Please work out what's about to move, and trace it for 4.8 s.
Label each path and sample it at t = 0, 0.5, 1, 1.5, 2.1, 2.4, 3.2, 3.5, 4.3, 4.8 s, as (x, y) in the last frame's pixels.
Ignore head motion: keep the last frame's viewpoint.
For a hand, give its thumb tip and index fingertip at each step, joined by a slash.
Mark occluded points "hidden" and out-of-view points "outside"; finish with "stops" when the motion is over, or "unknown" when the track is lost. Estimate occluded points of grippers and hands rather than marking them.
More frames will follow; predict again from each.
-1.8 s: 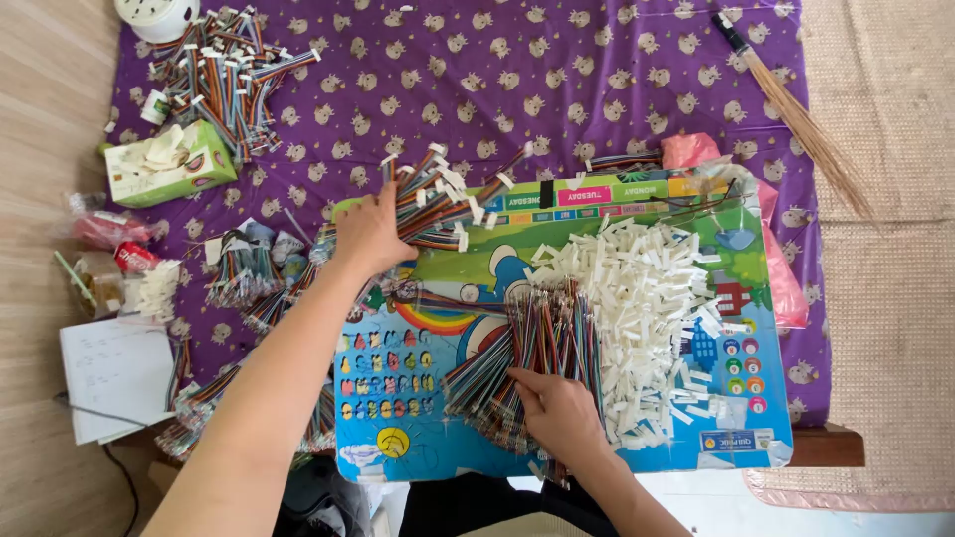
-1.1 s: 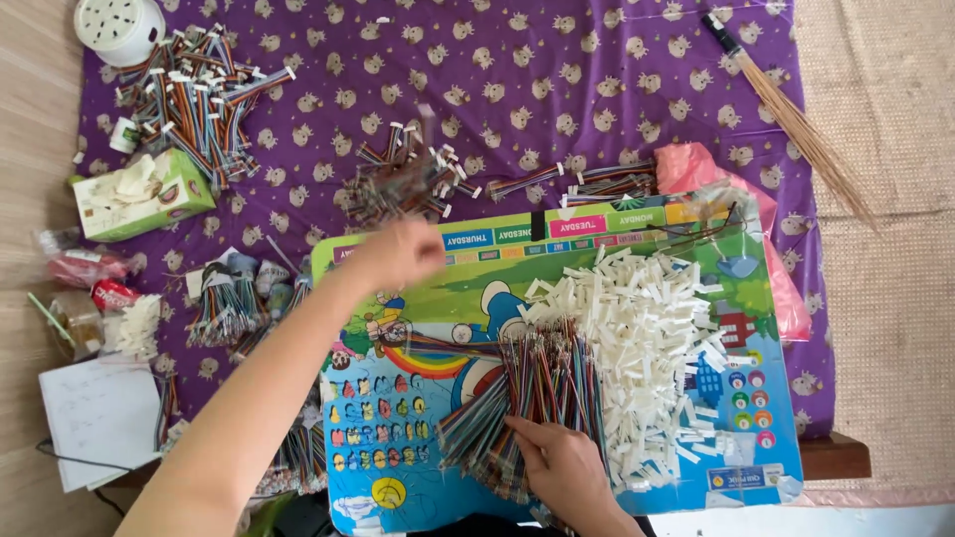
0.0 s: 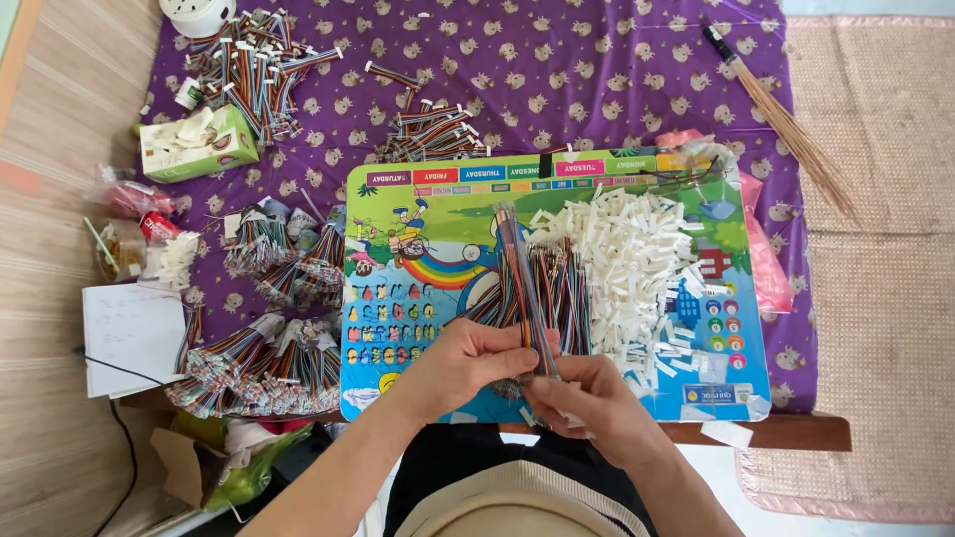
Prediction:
multicolored ribbon cable: (527, 295) (510, 310) (499, 317) (509, 405) (501, 392) (504, 394) (488, 421) (481, 400) (463, 391) (463, 390)
handful of white plastic connectors: hidden hidden hidden (592, 385) (590, 392) (590, 397) (588, 413) (581, 412) (614, 414) (616, 419)
small white plastic connector: hidden hidden hidden hidden hidden hidden hidden (532, 363) (553, 379) (551, 379)
left hand: (537, 359)/(559, 354) (523, 304)/(540, 314) (490, 259)/(509, 255) (547, 375)/(551, 375) (551, 362)/(557, 361) (557, 362)/(564, 363) (547, 409)/(551, 418) (538, 386)/(542, 396) (533, 397)/(536, 397) (530, 393)/(539, 390)
right hand: (532, 384)/(542, 412) (521, 383)/(501, 399) (517, 402)/(555, 433) (553, 333)/(549, 367) (564, 328)/(554, 351) (571, 332)/(555, 352) (546, 370)/(534, 373) (545, 363)/(524, 354) (565, 385)/(549, 359) (561, 388)/(549, 361)

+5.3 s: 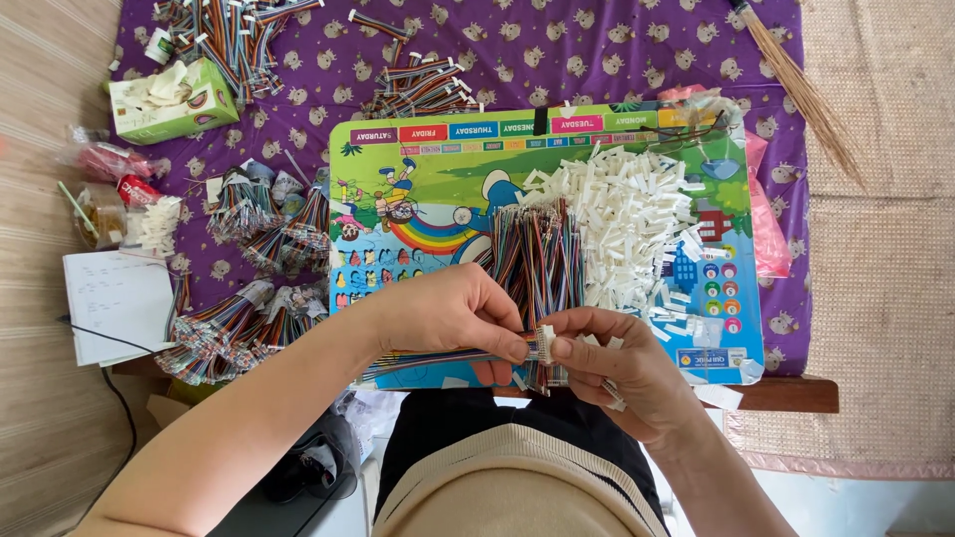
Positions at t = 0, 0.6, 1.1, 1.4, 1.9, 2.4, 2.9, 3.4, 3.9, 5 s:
multicolored ribbon cable: (452, 355) (470, 344) (486, 318) (491, 321) (494, 323) (411, 267) stops
multicolored ribbon cable: hidden hidden hidden hidden hidden hidden (558, 296) (521, 299) (516, 304) (508, 358)
handful of white plastic connectors: (610, 383) (595, 346) (595, 340) (587, 340) (581, 337) (574, 342) (622, 423) (585, 377) (587, 388) (609, 366)
small white plastic connector: (546, 343) (544, 336) (547, 321) (543, 320) (535, 318) (449, 235) stops
left hand: (524, 358)/(535, 355) (521, 346)/(512, 369) (520, 330)/(500, 349) (521, 328)/(514, 349) (524, 329)/(508, 345) (515, 305)/(508, 313) (515, 290)/(558, 315) (535, 290)/(549, 297) (506, 232)/(529, 233) (560, 317)/(564, 322)
right hand: (554, 350)/(544, 328) (541, 343)/(541, 331) (547, 331)/(545, 318) (539, 331)/(540, 321) (533, 329)/(534, 318) (541, 334)/(557, 332) (565, 382)/(551, 401) (537, 372)/(543, 396) (537, 385)/(533, 404) (581, 287)/(555, 295)

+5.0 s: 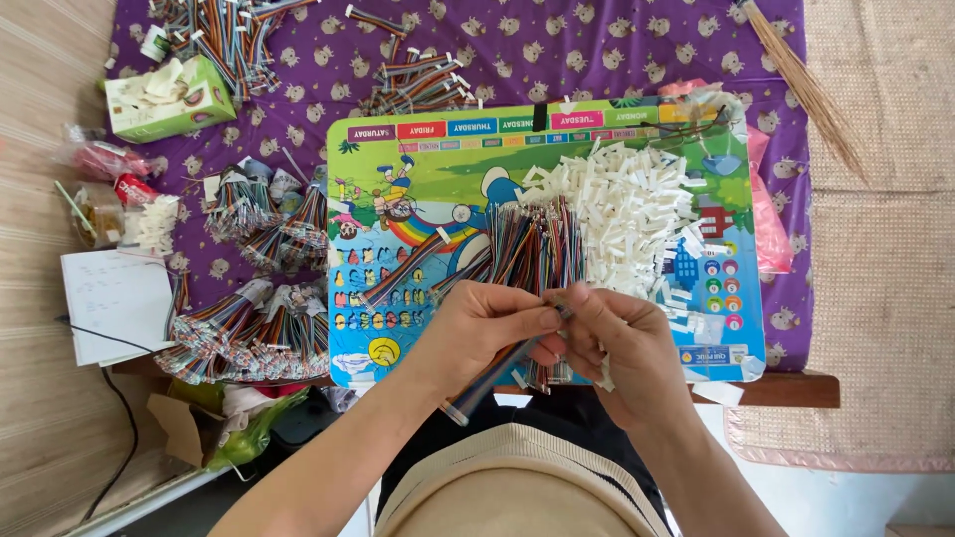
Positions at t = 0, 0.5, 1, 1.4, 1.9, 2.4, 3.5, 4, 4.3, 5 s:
multicolored ribbon cable: (504, 361) (498, 371) (483, 368) (473, 377) (459, 362) (455, 363) (455, 362) (455, 366) (458, 369) (454, 378)
handful of white plastic connectors: (606, 368) (592, 361) (593, 346) (603, 345) (620, 363) (615, 362) (610, 356) (605, 354) stops
small white plastic connector: hidden (553, 316) (550, 312) (546, 342) (556, 349) (552, 353) stops
left hand: (556, 319)/(561, 324) (560, 353)/(566, 351) (546, 353)/(551, 353) (552, 378)/(549, 381) (539, 367)/(544, 369) (537, 367)/(540, 371) (536, 368)/(541, 373) (536, 373)/(542, 375) (540, 376)/(546, 377) (538, 376)/(525, 391)
right hand: (577, 289)/(551, 297) (565, 320)/(538, 301) (560, 321)/(544, 300) (557, 352)/(540, 342) (572, 354)/(558, 336) (564, 357)/(551, 339) (561, 358)/(550, 341) (552, 359)/(542, 347) (554, 362)/(546, 354) (555, 359)/(560, 353)

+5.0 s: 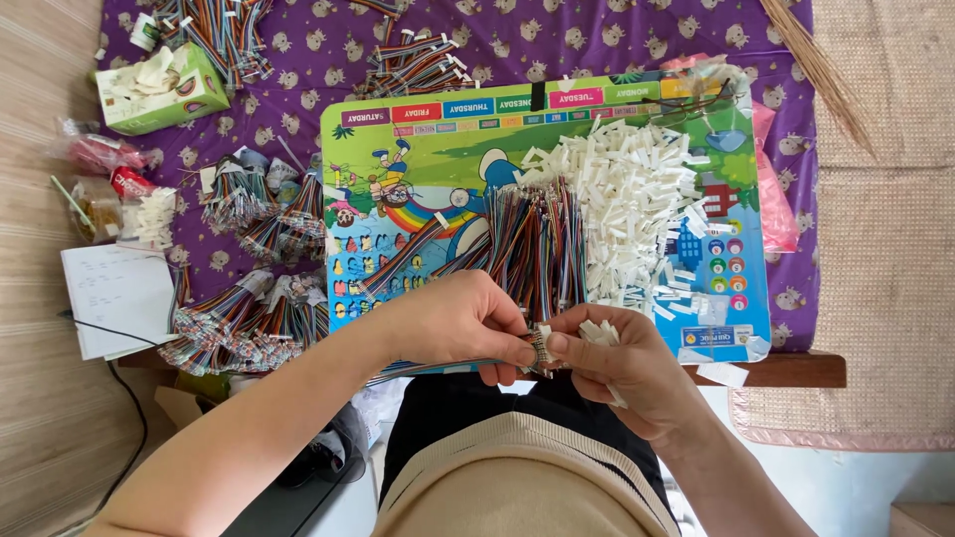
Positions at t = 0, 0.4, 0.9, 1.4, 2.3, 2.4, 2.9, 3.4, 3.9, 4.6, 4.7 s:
multicolored ribbon cable: (451, 364) (453, 363) (446, 367) (450, 378) (446, 385) (449, 385) (448, 388) (445, 386) (442, 393) (478, 359) (484, 356)
left hand: (534, 361)/(522, 376) (538, 344)/(519, 363) (532, 359)/(528, 370) (526, 345)/(533, 371) (531, 343)/(533, 358) (531, 344)/(528, 363) (528, 351)/(519, 362) (530, 346)/(521, 364) (523, 349)/(529, 371) (519, 342)/(502, 366) (523, 338)/(487, 359)

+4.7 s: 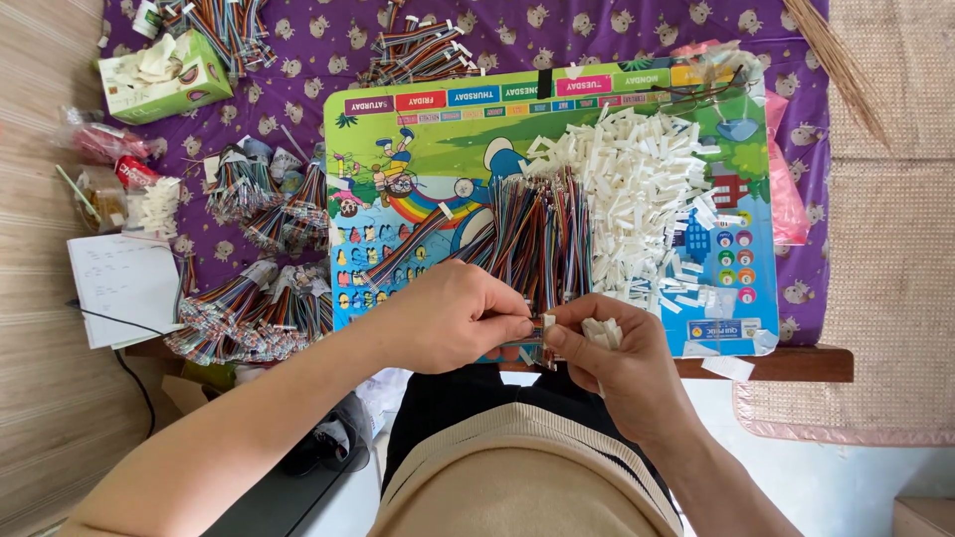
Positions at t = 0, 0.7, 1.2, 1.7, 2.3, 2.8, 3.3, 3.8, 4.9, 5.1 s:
multicolored ribbon cable: (489, 345) (497, 335) (502, 335) (496, 328) (483, 322) (443, 258) (404, 247) stops
multicolored ribbon cable: hidden hidden hidden hidden hidden hidden hidden hidden (549, 267) (523, 286)
handful of white plastic connectors: (601, 334) (602, 333) (596, 333) (586, 335) (586, 327) (603, 332) (567, 342) (622, 346) (604, 359) (600, 379)
small white plastic connector: (548, 325) (549, 323) (544, 324) (531, 325) (531, 321) (471, 235) (442, 209) stops
left hand: (529, 327)/(492, 348) (542, 333)/(521, 357) (531, 329)/(496, 354) (523, 330)/(497, 355) (514, 329)/(500, 352) (457, 253)/(460, 265) (479, 269)/(470, 284) (554, 326)/(555, 317) (576, 313)/(589, 312) (510, 203)/(530, 196)
right hand: (548, 333)/(556, 336) (550, 330)/(556, 328) (545, 331)/(549, 331) (535, 330)/(532, 327) (535, 328)/(535, 321) (567, 281)/(560, 289) (529, 290)/(514, 300) (599, 300)/(581, 306) (556, 345)/(563, 380) (546, 368)/(536, 391)

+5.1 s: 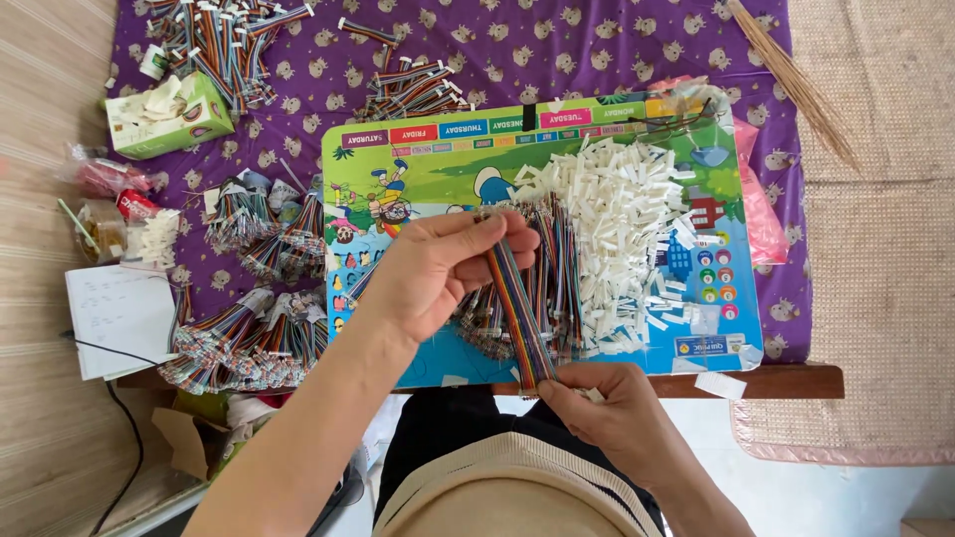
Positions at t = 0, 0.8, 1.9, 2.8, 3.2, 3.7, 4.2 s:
multicolored ribbon cable: (515, 306) (521, 373) (516, 371) (495, 358) (508, 376) (505, 357) (489, 363)
handful of white plastic connectors: (592, 395) (628, 348) (610, 382) (590, 354) (581, 367) (592, 379) (601, 372)
left hand: (501, 227)/(519, 221) (582, 345)/(568, 365) (561, 345)/(568, 344) (538, 324)/(546, 328) (552, 366)/(561, 363) (549, 358)/(562, 348) (544, 365)/(551, 365)
right hand: (540, 386)/(531, 410) (567, 292)/(550, 298) (580, 298)/(563, 334) (581, 322)/(537, 285) (557, 303)/(550, 306) (556, 337)/(533, 327) (557, 357)/(551, 340)

